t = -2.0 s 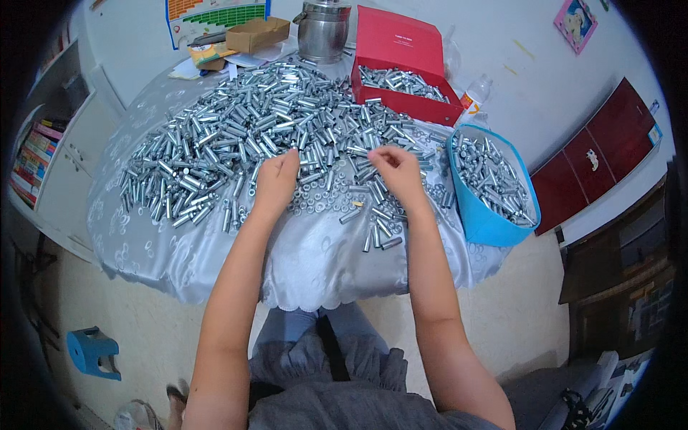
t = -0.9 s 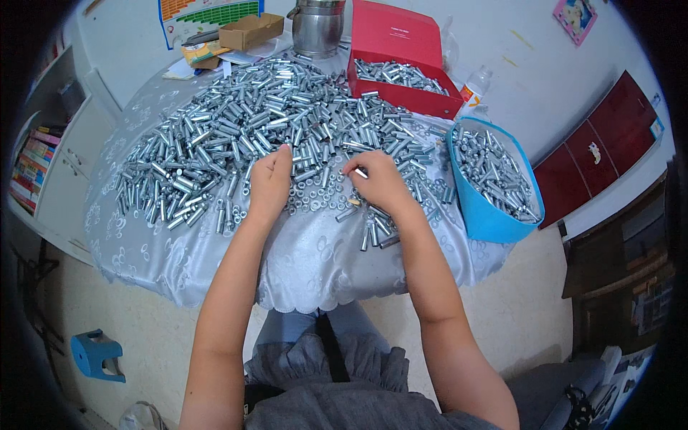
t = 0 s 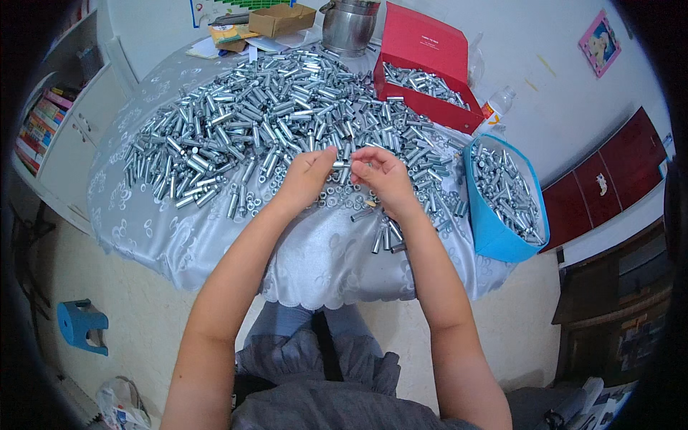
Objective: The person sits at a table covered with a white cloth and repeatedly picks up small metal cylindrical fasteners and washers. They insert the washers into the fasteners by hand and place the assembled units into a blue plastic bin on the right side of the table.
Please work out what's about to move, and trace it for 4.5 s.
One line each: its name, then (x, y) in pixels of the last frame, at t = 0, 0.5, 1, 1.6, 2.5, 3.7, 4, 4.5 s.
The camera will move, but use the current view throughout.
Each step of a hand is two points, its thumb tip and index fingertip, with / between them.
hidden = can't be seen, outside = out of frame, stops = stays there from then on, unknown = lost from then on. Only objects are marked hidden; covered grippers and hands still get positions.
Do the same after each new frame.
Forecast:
silver sleeve anchor bolt: (340, 164) (337, 157) (326, 147) (327, 147) (333, 154) (333, 153) (323, 148) (325, 151)
left hand: (333, 149)/(325, 179) (329, 142)/(324, 172) (317, 132)/(310, 158) (318, 132)/(311, 160) (326, 138)/(318, 165) (325, 136)/(321, 167) (315, 132)/(312, 163) (318, 134)/(313, 166)
right hand: (355, 165)/(354, 159) (351, 162)/(350, 156) (359, 166)/(358, 160) (360, 168)/(363, 168) (354, 150)/(348, 151) (341, 168)/(342, 151) (366, 180)/(366, 170) (365, 187)/(363, 178)

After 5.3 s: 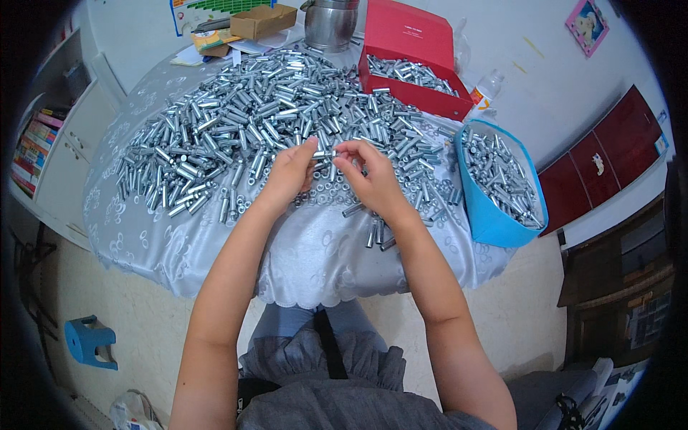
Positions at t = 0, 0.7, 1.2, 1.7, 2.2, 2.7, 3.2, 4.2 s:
silver sleeve anchor bolt: (323, 154) (322, 158) (324, 159) (327, 161) (332, 165) (337, 177) (365, 141) hidden
left hand: (315, 138)/(305, 165) (316, 141)/(311, 172) (318, 142)/(315, 172) (319, 143)/(314, 174) (324, 148)/(318, 178) (334, 163)/(325, 192) (295, 135)/(293, 137) (302, 148)/(300, 137)
right hand: (339, 162)/(340, 150) (334, 171)/(342, 150) (340, 168)/(342, 154) (340, 170)/(343, 158) (332, 178)/(336, 166) (342, 170)/(346, 188) (366, 145)/(368, 158) (369, 165)/(373, 154)

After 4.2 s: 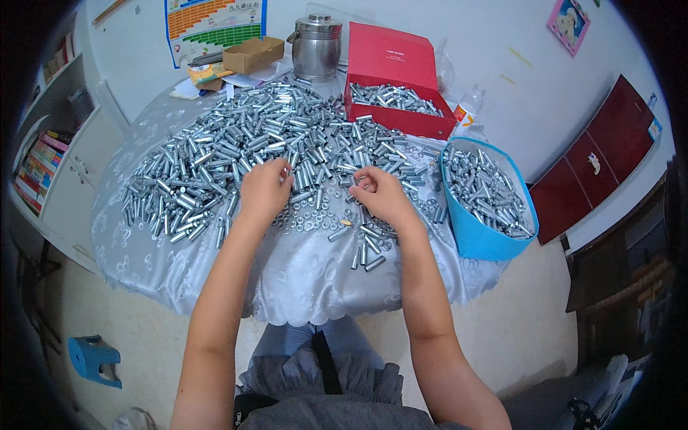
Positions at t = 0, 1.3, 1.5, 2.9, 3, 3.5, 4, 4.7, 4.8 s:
silver threaded bolt: (286, 172) (312, 168) (314, 174) (292, 167) (293, 167) (303, 172) (314, 183) stops
silver metal sleeve: (358, 181) (346, 168) (343, 169) (292, 167) (293, 167) (302, 172) (312, 183) stops
left hand: (291, 178)/(289, 168) (300, 178)/(303, 171) (304, 181)/(306, 174) (283, 156)/(286, 183) (283, 158)/(288, 183) (292, 161)/(298, 187) (304, 171)/(306, 198) (312, 174)/(306, 198) (310, 173)/(309, 200)
right hand: (354, 192)/(358, 180) (355, 170)/(354, 166) (353, 170)/(353, 165) (335, 194)/(334, 185) (335, 194)/(334, 185) (339, 195)/(343, 188) (327, 184)/(328, 177) stops

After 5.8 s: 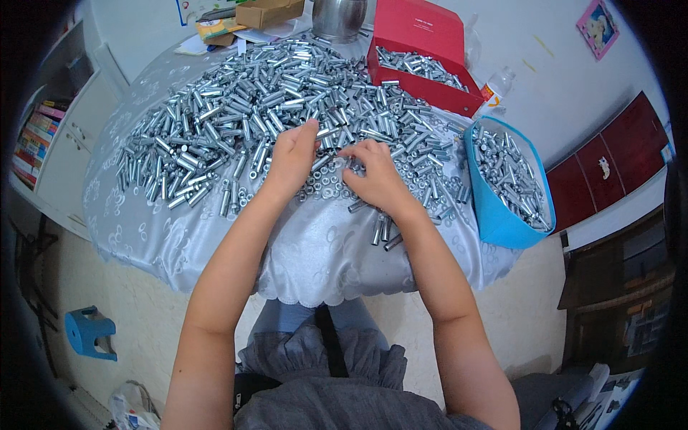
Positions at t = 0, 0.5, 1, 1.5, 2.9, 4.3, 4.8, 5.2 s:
silver threaded bolt: (326, 132) (328, 136) (314, 124) (299, 114) (300, 117) (324, 135) (318, 132) (313, 128)
silver metal sleeve: (324, 132) (326, 136) (312, 124) (296, 114) (298, 117) (322, 136) (316, 132) (312, 128)
left hand: (312, 121)/(317, 151) (315, 124)/(317, 155) (301, 113)/(305, 142) (285, 103)/(294, 131) (288, 109)/(294, 137) (317, 123)/(312, 149) (312, 119)/(308, 144) (306, 116)/(302, 142)
right hand: (347, 172)/(343, 158) (350, 171)/(349, 160) (354, 168)/(353, 160) (325, 166)/(319, 158) (323, 153)/(327, 147) (335, 146)/(332, 129) (339, 140)/(338, 124) (348, 178)/(342, 163)

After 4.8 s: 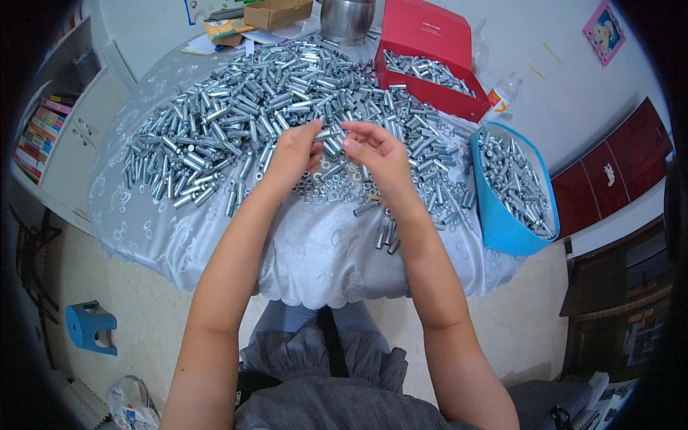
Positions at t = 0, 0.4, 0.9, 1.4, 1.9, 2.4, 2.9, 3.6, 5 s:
silver threaded bolt: (326, 134) (320, 131) (321, 133) (324, 134) (333, 140) (332, 142) (328, 142) (334, 147) (334, 148)
silver metal sleeve: (324, 134) (319, 131) (320, 133) (323, 134) (331, 140) (330, 142) (327, 142) (332, 147) (332, 148)
small silver hex nut: hidden hidden hidden (356, 180) (348, 138) (343, 141) (337, 142) (347, 147) (342, 148)
left hand: (319, 121)/(315, 147) (314, 119)/(309, 144) (314, 120)/(311, 146) (316, 122)/(315, 149) (326, 127)/(318, 153) (322, 129)/(319, 157) (320, 129)/(317, 153) (325, 131)/(321, 156) (327, 133)/(321, 158)
right hand: (346, 143)/(345, 127) (354, 181)/(349, 166) (354, 181)/(351, 171) (360, 188)/(366, 175) (351, 143)/(353, 134) (344, 148)/(343, 135) (345, 151)/(347, 145) (347, 161)/(349, 150) (343, 155)/(349, 152)

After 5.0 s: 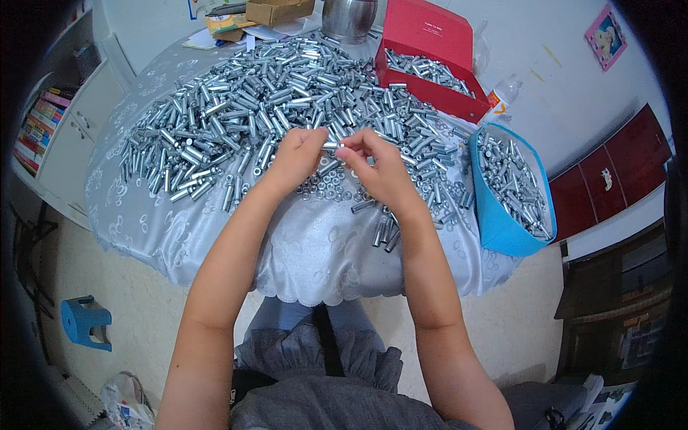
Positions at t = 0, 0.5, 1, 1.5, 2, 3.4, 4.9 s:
left hand: (325, 130)/(319, 154) (333, 135)/(323, 160) (334, 132)/(332, 151) (333, 125)/(336, 142) (334, 126)/(332, 149) (276, 99)/(283, 106) (355, 179)/(360, 166)
right hand: (342, 151)/(347, 149) (345, 144)/(344, 168) (335, 146)/(345, 172) (349, 130)/(349, 170) (348, 134)/(348, 158) (422, 114)/(404, 138) (384, 149)/(387, 146)

